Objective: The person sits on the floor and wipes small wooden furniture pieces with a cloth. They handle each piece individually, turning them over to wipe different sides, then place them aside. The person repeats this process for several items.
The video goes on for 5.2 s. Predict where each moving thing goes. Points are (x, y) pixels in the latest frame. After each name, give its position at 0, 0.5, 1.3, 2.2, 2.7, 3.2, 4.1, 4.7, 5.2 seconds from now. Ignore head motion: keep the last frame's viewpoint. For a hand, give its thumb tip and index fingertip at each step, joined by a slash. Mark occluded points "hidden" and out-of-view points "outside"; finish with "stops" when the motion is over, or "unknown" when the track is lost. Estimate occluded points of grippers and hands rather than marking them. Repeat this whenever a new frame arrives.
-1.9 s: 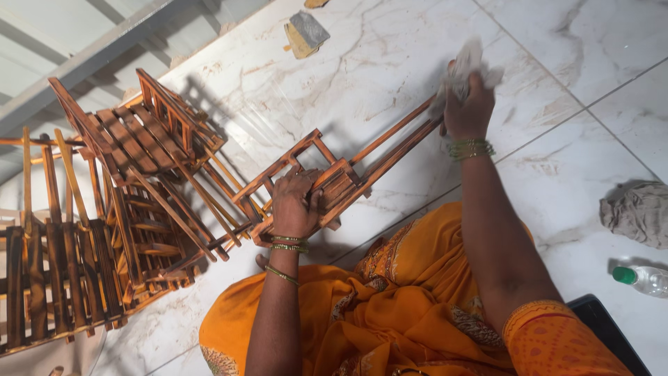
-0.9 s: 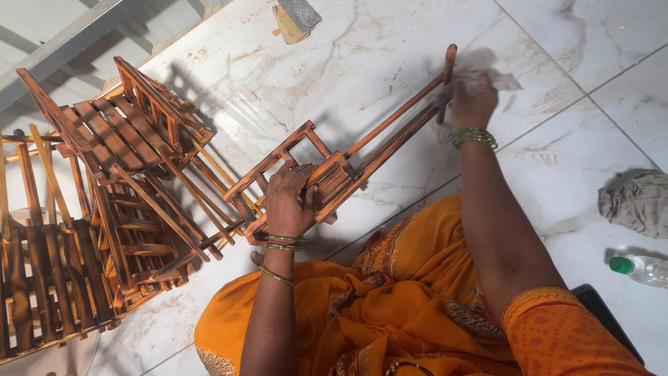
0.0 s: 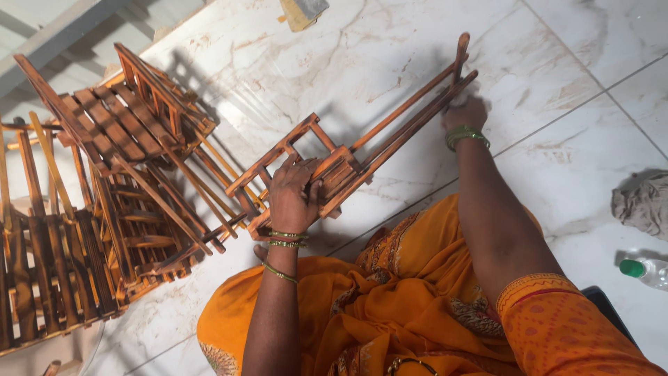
small wooden bullock cart model: (336, 172) (337, 164) (362, 148) (395, 123) (387, 130) (381, 131) stops
grey wiping cloth: (461, 97) (423, 91) (392, 112) (360, 149) (405, 120) (389, 153) (407, 161) (386, 180) (377, 202)
left hand: (318, 184)/(317, 162) (326, 173)/(320, 145) (328, 184)/(294, 165) (361, 177)/(346, 162) (369, 180)/(346, 156) (357, 184)/(354, 167) (373, 192)/(362, 185) (350, 187)/(351, 190) (355, 195)/(366, 176)
right hand: (451, 103)/(457, 98) (414, 103)/(424, 80) (395, 128)/(392, 116) (372, 168)/(356, 156) (403, 127)/(398, 98) (414, 164)/(408, 143) (410, 173)/(415, 159) (414, 177)/(409, 170) (389, 206)/(391, 197)

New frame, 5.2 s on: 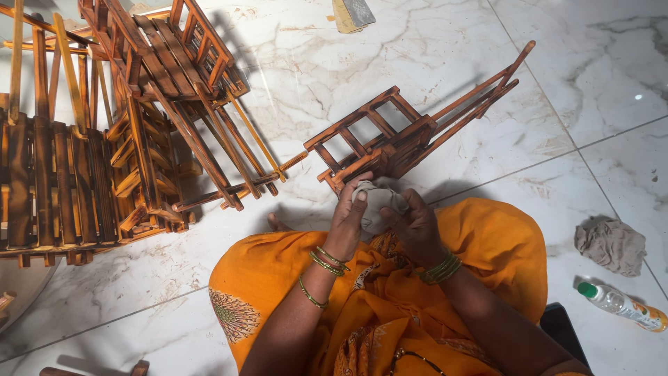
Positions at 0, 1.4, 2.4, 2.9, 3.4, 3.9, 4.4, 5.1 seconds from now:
small wooden bullock cart model: (399, 140) (399, 140) (410, 142) (411, 157) (411, 178) (410, 178) (409, 181) (414, 180)
grey wiping cloth: (378, 205) (381, 165) (369, 174) (378, 169) (368, 143) (371, 141) (403, 151) (411, 128)
left hand: (362, 192)/(372, 179) (350, 185)/(318, 161) (373, 201)/(359, 206) (345, 193)/(337, 176) (344, 192)/(345, 180) (345, 191)/(342, 179) (363, 188)/(329, 155) (360, 188)/(326, 156)
right hand: (388, 210)/(390, 203) (378, 171)/(385, 158) (370, 184)/(358, 173) (391, 170)/(371, 162) (372, 149)/(362, 137) (364, 139)/(359, 135) (405, 154)/(392, 146) (406, 128)/(398, 125)

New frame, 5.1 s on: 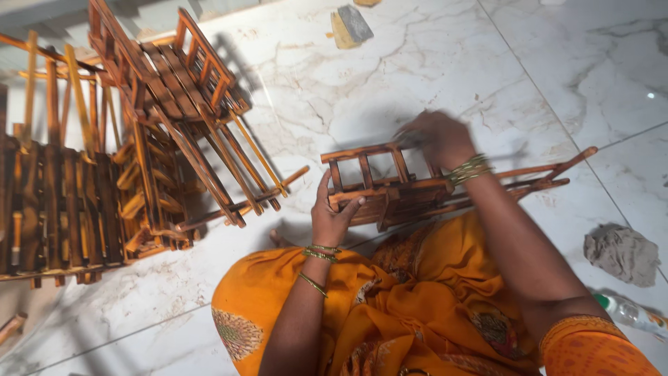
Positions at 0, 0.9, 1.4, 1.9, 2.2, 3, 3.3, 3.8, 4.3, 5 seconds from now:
small wooden bullock cart model: (417, 190) (417, 193) (419, 189) (426, 186) (427, 186) (404, 188) (402, 185) (396, 181) (390, 182) (356, 182)
grey wiping cloth: (412, 138) (433, 169) (410, 138) (342, 152) (353, 193) (406, 198) (416, 206) (406, 201) (369, 234) (385, 206)
left hand: (364, 199)/(329, 168) (361, 202)/(330, 171) (374, 197)/(340, 165) (377, 202)/(343, 171) (373, 200)/(341, 169) (351, 200)/(320, 167) (343, 200)/(322, 170) (338, 197)/(317, 173) (378, 199)/(371, 166) (402, 172)/(395, 169)
right hand: (408, 138)/(400, 136) (442, 179)/(425, 170) (418, 142)/(408, 133) (354, 162)/(332, 151) (361, 198)/(343, 190) (419, 205)/(401, 190) (419, 211)/(415, 202) (402, 199)/(410, 199) (365, 238)/(362, 221) (342, 242)/(342, 226)

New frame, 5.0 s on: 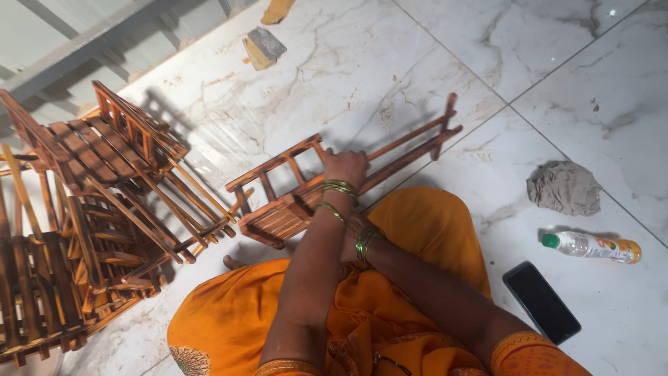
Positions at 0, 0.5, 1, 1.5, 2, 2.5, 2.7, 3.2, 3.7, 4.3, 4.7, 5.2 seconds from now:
small wooden bullock cart model: (324, 186) (294, 119) (291, 154) (295, 151) (297, 154) (301, 157) (301, 154) (299, 151) stops
grey wiping cloth: (353, 201) (359, 180) (343, 165) (343, 173) (364, 151) (346, 157) (368, 149) (382, 144) (354, 173) (342, 186) stops
left hand: (364, 164)/(358, 164) (257, 101)/(256, 111) (277, 161)/(278, 166) (289, 165)/(287, 164) (290, 168)/(289, 164) (292, 170)/(291, 168) (294, 169)/(291, 166) (292, 167)/(291, 165) (295, 168)/(292, 163) stops
right hand: (323, 246)/(319, 231) (356, 176)/(363, 165) (341, 175)/(341, 162) (351, 180)/(341, 173) (375, 159)/(361, 136) (360, 161)/(346, 153) (374, 149)/(363, 136) (376, 144)/(380, 131) (347, 172)/(350, 163) (350, 189)/(335, 176) (350, 189)/(336, 179) (344, 186)/(339, 176)

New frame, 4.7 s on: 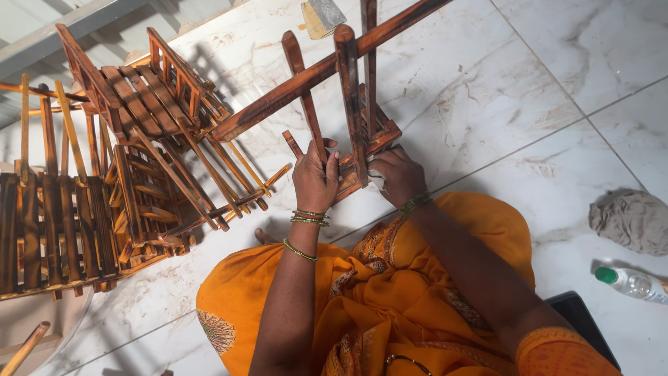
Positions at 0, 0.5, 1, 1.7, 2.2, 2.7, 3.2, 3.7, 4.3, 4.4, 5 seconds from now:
small wooden bullock cart model: (343, 128) (344, 128) (346, 127) (345, 126) (351, 125) (358, 126) (351, 129) (323, 139) (306, 132) (304, 132) (309, 130)
grey wiping cloth: (377, 175) (377, 172) (387, 166) (392, 165) (406, 167) (350, 202) (426, 161) (397, 151) (371, 154) (372, 158) (387, 157)
left hand: (336, 153)/(332, 145) (336, 152)/(333, 144) (338, 152)/(335, 143) (337, 151)/(334, 142) (339, 152)/(335, 140) (346, 152)/(343, 138) (334, 165)/(307, 150) (347, 151)/(324, 149) (301, 133)/(310, 143) (302, 132)/(310, 142) (308, 133)/(314, 142)
right hand: (384, 179)/(373, 166) (379, 175)/(377, 163) (381, 164)/(386, 156) (387, 164)/(394, 154) (412, 156)/(419, 149) (339, 198)/(346, 185) (420, 165)/(423, 151) (392, 153)/(384, 139) (374, 148)/(356, 135) (373, 148)/(357, 134) (384, 160)/(380, 148)

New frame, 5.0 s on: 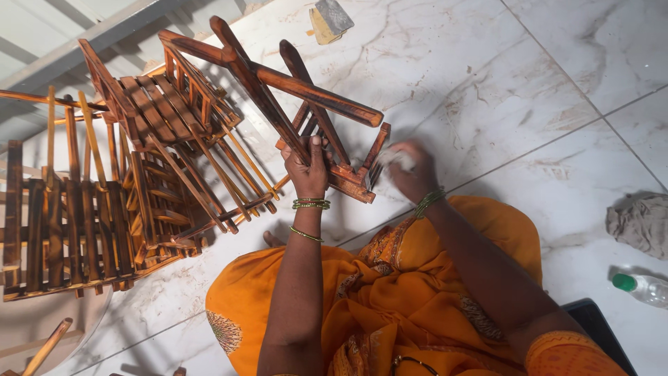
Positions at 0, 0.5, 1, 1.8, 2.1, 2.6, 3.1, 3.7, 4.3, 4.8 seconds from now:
grey wiping cloth: (397, 160) (383, 181) (402, 158) (385, 179) (383, 183) (388, 192) (390, 192) (385, 190) (401, 146) (409, 149)
right hand: (393, 163)/(389, 150) (382, 176)/(377, 163) (397, 155)/(403, 147) (383, 181)/(383, 169) (382, 187)/(381, 176) (381, 190)/(381, 179) (385, 195)/(383, 182) (384, 192)/(386, 187) (405, 148)/(405, 128) (405, 151)/(407, 129)

